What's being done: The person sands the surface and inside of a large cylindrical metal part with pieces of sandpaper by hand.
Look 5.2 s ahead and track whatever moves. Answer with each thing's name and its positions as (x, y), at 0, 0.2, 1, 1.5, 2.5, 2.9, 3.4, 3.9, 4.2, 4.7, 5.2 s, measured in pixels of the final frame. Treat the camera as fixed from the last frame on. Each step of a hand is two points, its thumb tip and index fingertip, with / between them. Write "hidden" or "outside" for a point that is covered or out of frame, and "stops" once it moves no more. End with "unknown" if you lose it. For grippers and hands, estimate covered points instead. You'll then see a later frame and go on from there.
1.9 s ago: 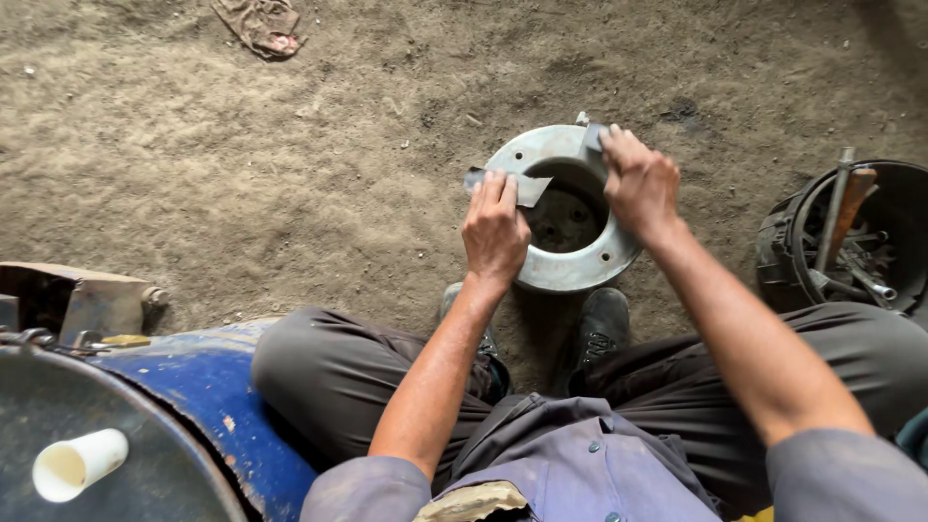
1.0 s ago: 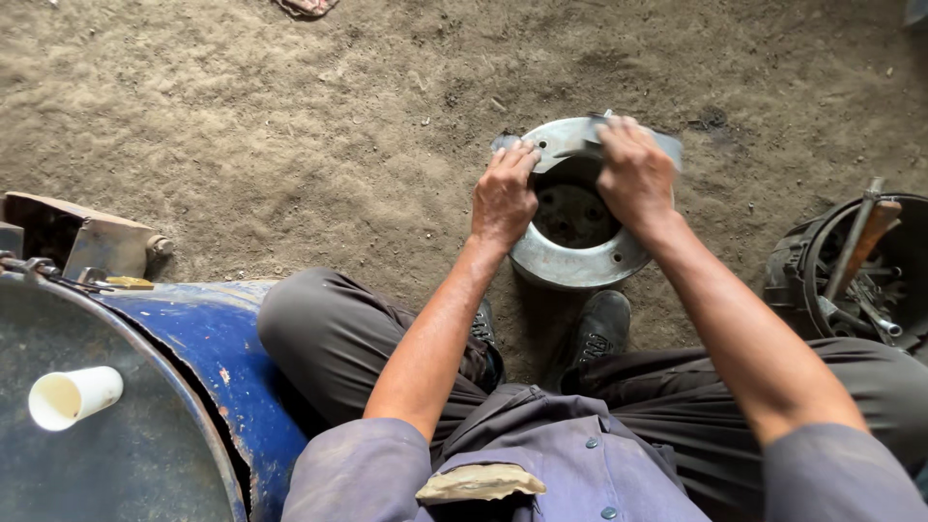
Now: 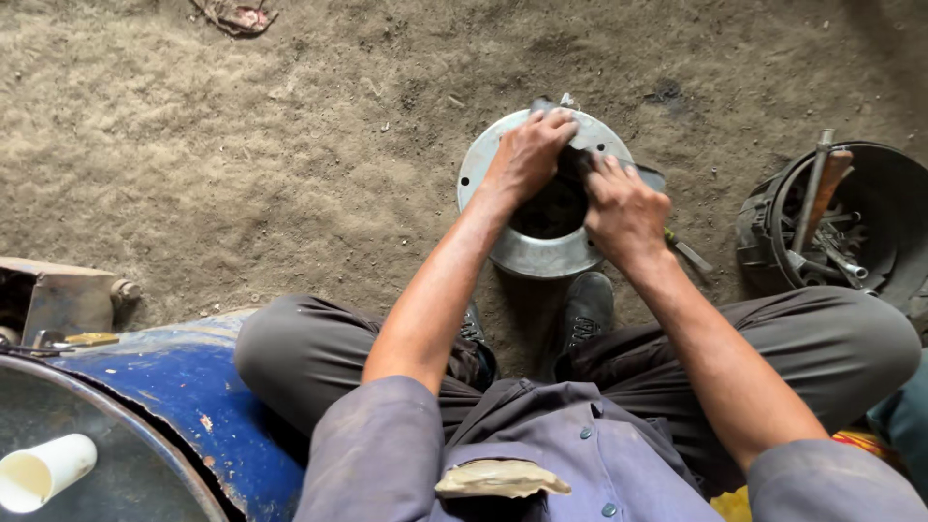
narrow gray sandpaper strip: (552, 115) (501, 141) (547, 117) (496, 145) (473, 142) (473, 146) (515, 141) (540, 130) (522, 128) (517, 128) (533, 114)
wide gray sandpaper piece: (621, 170) (609, 175) (626, 153) (585, 127) (607, 146) (544, 121) (594, 130) (623, 166) (615, 131) (597, 129) (608, 154)
left hand: (547, 143)/(567, 127) (493, 153)/(510, 139) (547, 143)/(559, 136) (500, 168)/(510, 153) (486, 166)/(497, 146) (489, 160)/(493, 145) (498, 155)/(507, 152) (523, 142)/(534, 127) (527, 150)/(539, 131) (523, 143)/(531, 124) (542, 126)/(554, 116)
right hand: (597, 186)/(585, 163) (591, 188)/(579, 164) (602, 167)/(589, 146) (573, 152)/(554, 129) (595, 167)/(571, 142) (546, 145)/(519, 125) (591, 152)/(578, 130) (615, 187)/(599, 151) (597, 146)/(589, 117) (582, 143)/(570, 118) (599, 178)/(579, 147)

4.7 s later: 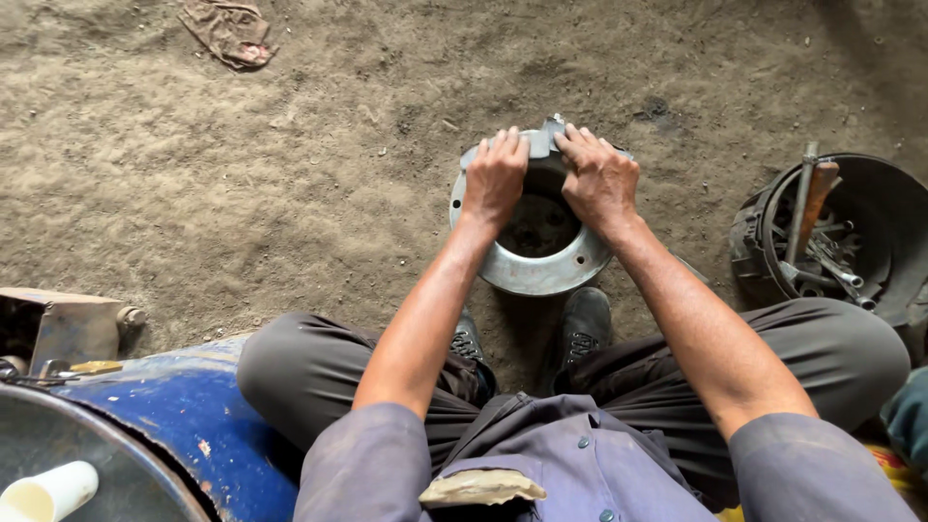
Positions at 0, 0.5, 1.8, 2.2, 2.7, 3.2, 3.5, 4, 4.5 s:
narrow gray sandpaper strip: (508, 145) (523, 131) (534, 132) (506, 162) (491, 155) (480, 165) (483, 158) (542, 284) (473, 232)
wide gray sandpaper piece: (583, 142) (595, 166) (598, 153) (608, 180) (611, 185) (610, 194) (604, 201) (595, 156) (563, 263)
left hand: (514, 159)/(521, 141) (532, 142)/(543, 132) (519, 151)/(533, 134) (514, 174)/(527, 151) (506, 165)/(522, 145) (497, 173)/(514, 153) (491, 165)/(507, 150) (541, 290)/(553, 264) (478, 238)/(486, 214)
right hand: (570, 156)/(557, 133) (588, 189)/(567, 160) (573, 167)/(567, 145) (590, 201)/(586, 170) (593, 207)/(588, 178) (600, 211)/(585, 186) (598, 219)/(580, 196) (580, 166)/(570, 154) (564, 276)/(543, 253)

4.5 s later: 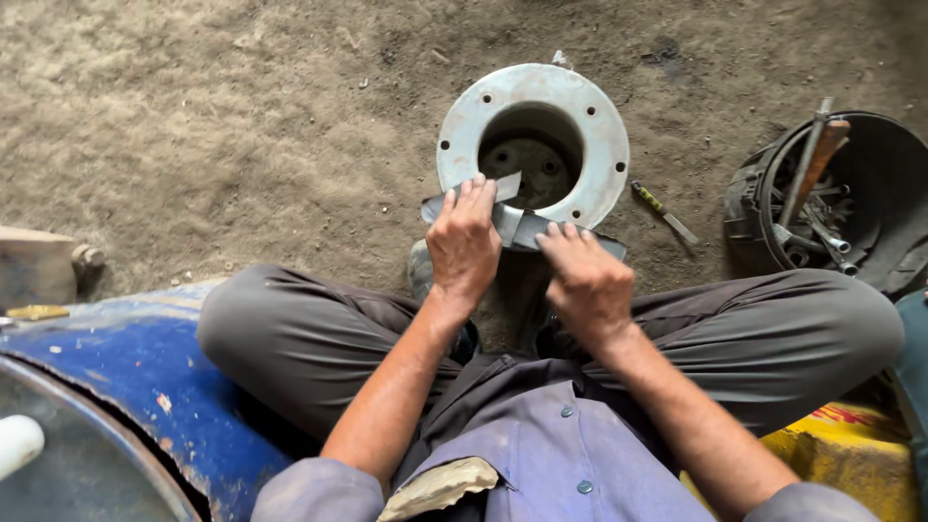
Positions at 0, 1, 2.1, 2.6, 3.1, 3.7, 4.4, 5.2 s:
narrow gray sandpaper strip: (471, 197) (468, 197) (473, 199) (481, 201) (524, 220) (551, 220) (510, 226) (442, 151)
wide gray sandpaper piece: (570, 238) (590, 200) (591, 188) (607, 135) (598, 101) (602, 114) (604, 157) (562, 219)
left hand: (477, 205)/(486, 177) (478, 208)/(486, 180) (482, 211)/(490, 180) (488, 213)/(499, 183) (522, 234)/(541, 205) (544, 236)/(564, 212) (507, 241)/(525, 211) (449, 157)/(454, 130)
right hand: (570, 251)/(549, 226) (596, 205)/(584, 193) (587, 198)/(574, 174) (592, 146)/(582, 130) (583, 109)/(570, 103) (585, 118)/(581, 117) (588, 167)/(576, 151) (563, 228)/(542, 207)

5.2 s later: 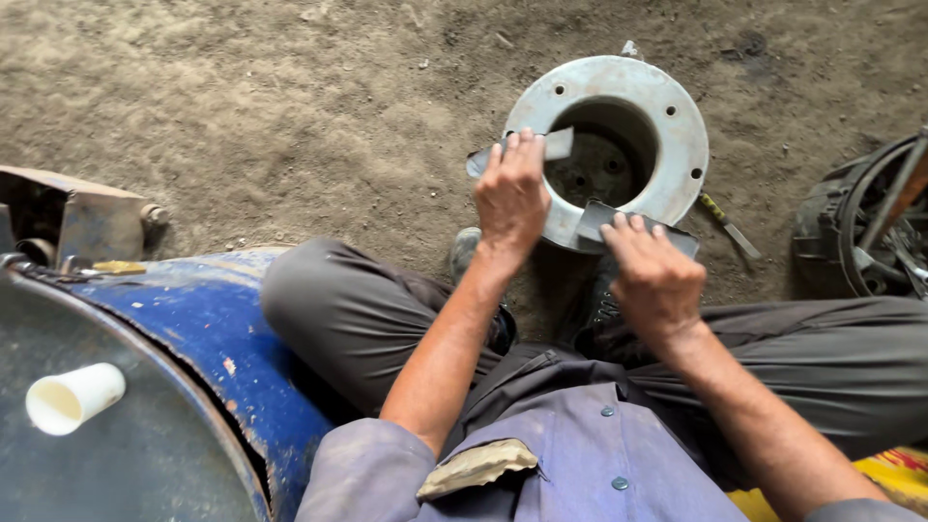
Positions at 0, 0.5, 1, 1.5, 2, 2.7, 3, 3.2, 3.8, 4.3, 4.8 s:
narrow gray sandpaper strip: (519, 152) (512, 168) (625, 236) (640, 246) (634, 253) (569, 221) (574, 219) stops
wide gray sandpaper piece: (637, 233) (629, 235) (682, 136) (698, 114) (707, 148) (672, 105) (654, 85) (658, 90) (516, 126) (666, 88) (688, 145)
left hand: (525, 159)/(534, 133) (518, 183)/(526, 155) (621, 257)/(645, 226) (633, 268)/(662, 239) (627, 272)/(656, 245) (572, 233)/(590, 207) (576, 230)/(594, 206) stops
right hand: (636, 243)/(616, 219) (632, 244)/(611, 220) (678, 144)/(676, 147) (700, 119)/(693, 111) (689, 146)/(684, 141) (650, 112)/(645, 102) (636, 97)/(631, 90) (656, 106)/(643, 89) (531, 123)/(514, 121) (678, 101)/(668, 88) (701, 150)/(694, 130)

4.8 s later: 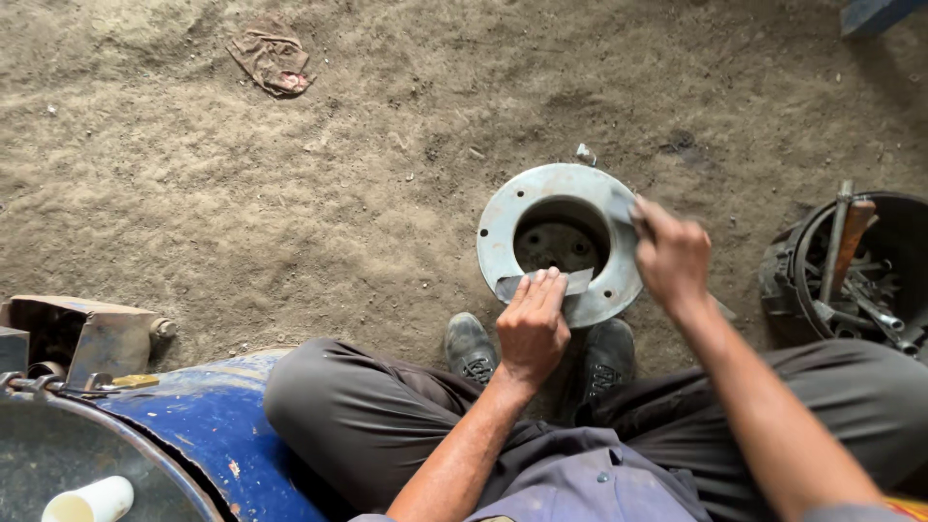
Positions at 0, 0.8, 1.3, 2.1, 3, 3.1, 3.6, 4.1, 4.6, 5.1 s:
narrow gray sandpaper strip: (544, 284) (550, 283) (520, 269) (549, 317) (492, 217) (495, 197) (494, 292) (495, 274) (538, 166) (659, 214)
wide gray sandpaper piece: (631, 215) (627, 288) (617, 301) (622, 248) (591, 291) (594, 292) (587, 289) (588, 293) (592, 297) (618, 300)
left hand: (550, 300)/(559, 271) (555, 297)/(567, 271) (522, 278)/(533, 254) (551, 331)/(564, 304) (492, 232)/(494, 217) (489, 213)/(493, 200) (502, 289)/(495, 272) (497, 273)/(494, 255) (520, 175)/(532, 161) (643, 213)/(659, 209)
right hand: (642, 218)/(633, 201) (633, 296)/(632, 277) (620, 309)/(612, 289) (621, 264)/(609, 243) (585, 304)/(567, 288) (586, 304)/(567, 288) (578, 300)/(561, 285) (581, 304)/(560, 288) (588, 310)/(567, 291) (587, 315)/(576, 303)

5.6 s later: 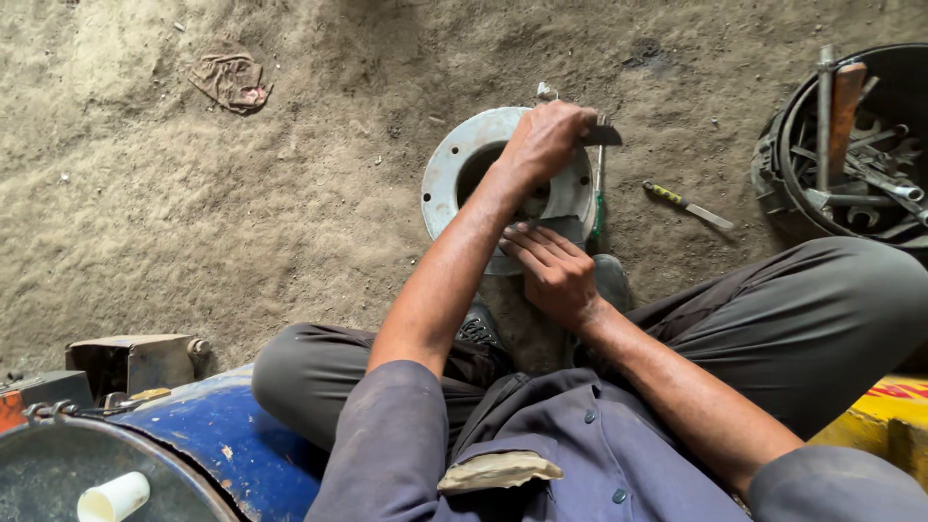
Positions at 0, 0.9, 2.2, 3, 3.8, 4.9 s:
narrow gray sandpaper strip: (592, 135) (506, 262) (443, 235) (426, 242) (424, 235) (411, 220)
wide gray sandpaper piece: (539, 239) (594, 179) (523, 239) (552, 175) (542, 142) (529, 134)
left hand: (576, 138)/(586, 131) (478, 310)/(479, 303) (453, 239)/(457, 241) (437, 245)/(438, 249) (433, 234)/(436, 236) (417, 227)/(423, 216)
right hand: (531, 254)/(510, 240) (602, 184)/(599, 174) (508, 257)/(498, 244) (536, 187)/(524, 178) (525, 143)/(526, 151) (535, 144)/(529, 145)

